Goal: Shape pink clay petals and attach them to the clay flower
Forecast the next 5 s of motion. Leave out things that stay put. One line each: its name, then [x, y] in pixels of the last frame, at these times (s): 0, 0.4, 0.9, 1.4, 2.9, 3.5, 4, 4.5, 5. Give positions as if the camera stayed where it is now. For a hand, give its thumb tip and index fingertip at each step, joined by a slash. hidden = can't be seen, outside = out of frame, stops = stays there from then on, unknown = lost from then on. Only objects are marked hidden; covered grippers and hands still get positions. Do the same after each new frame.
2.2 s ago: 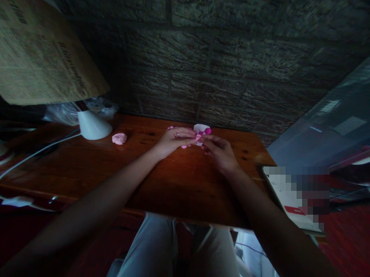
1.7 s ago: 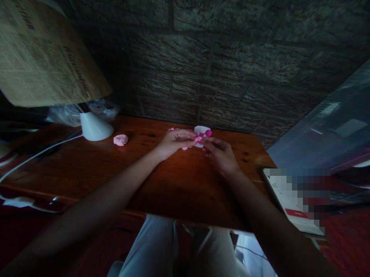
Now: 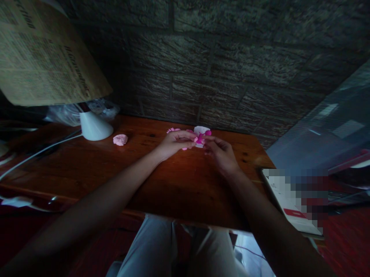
right hand: [204, 141]/[201, 140] [200, 143]/[200, 142] [199, 143]/[201, 140] [199, 143]/[200, 139] [198, 143]/[198, 140] [198, 143]/[199, 140] [199, 144]/[197, 140] [198, 144]/[197, 143] [195, 144]/[193, 140]

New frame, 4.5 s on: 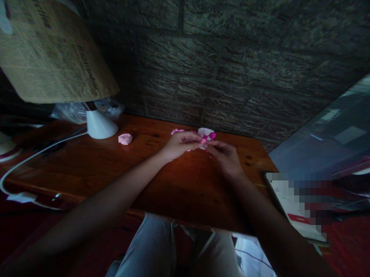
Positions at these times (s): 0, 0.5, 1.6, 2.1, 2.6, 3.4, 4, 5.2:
small pink clay petal: [203, 142] [200, 140] [198, 158] stops
small pink clay petal: [189, 150] [189, 150] [189, 150] [199, 150] [201, 149] [194, 139] [198, 146] [204, 148]
left hand: [205, 147]/[204, 143] [203, 144]/[200, 141] [190, 152]/[189, 153] [199, 153]/[199, 150] [203, 153]/[201, 151] [196, 139]/[196, 138] [196, 149]/[197, 149] [201, 151]/[201, 151]
right hand: [204, 146]/[203, 145] [201, 146]/[198, 142] [201, 161]/[196, 161] [201, 152]/[197, 151] [201, 152]/[198, 151] [209, 143]/[207, 143] [206, 146]/[203, 143] [203, 148]/[201, 149]

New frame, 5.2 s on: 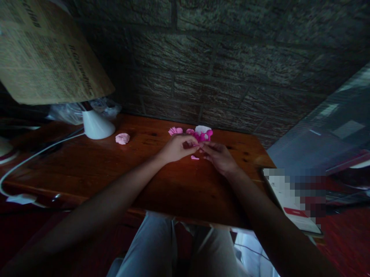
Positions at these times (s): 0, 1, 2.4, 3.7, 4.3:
small pink clay petal: [195, 158] [195, 158] [195, 139] stops
small pink clay petal: [200, 145] [186, 146] hidden hidden hidden
left hand: [198, 147]/[198, 147] [186, 148]/[189, 149] [194, 141]/[199, 138] [193, 142]/[193, 143] [192, 141]/[192, 142]
right hand: [199, 144]/[198, 146] [207, 138]/[204, 140] [206, 140]/[206, 137] [203, 141]/[203, 139] [204, 138]/[204, 145]

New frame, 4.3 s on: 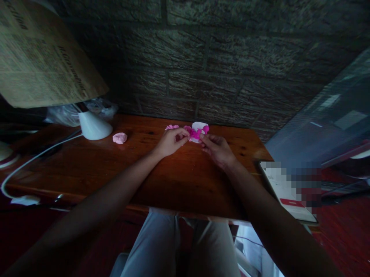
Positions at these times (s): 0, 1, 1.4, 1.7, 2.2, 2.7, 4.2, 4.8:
right hand: [199, 133]/[200, 140] [196, 141]/[195, 137] [198, 141]/[199, 136] [197, 139]/[199, 136] [198, 141]/[200, 137] [196, 143]/[198, 138] [194, 143]/[195, 140] [196, 141]/[197, 139]

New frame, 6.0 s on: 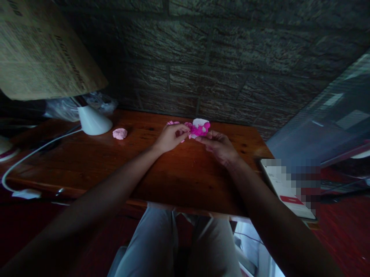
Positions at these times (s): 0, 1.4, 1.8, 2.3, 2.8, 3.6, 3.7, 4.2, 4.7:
right hand: [196, 139]/[211, 141] [196, 140]/[201, 138] [199, 138]/[205, 136] [194, 143]/[195, 138] [193, 143]/[194, 139] stops

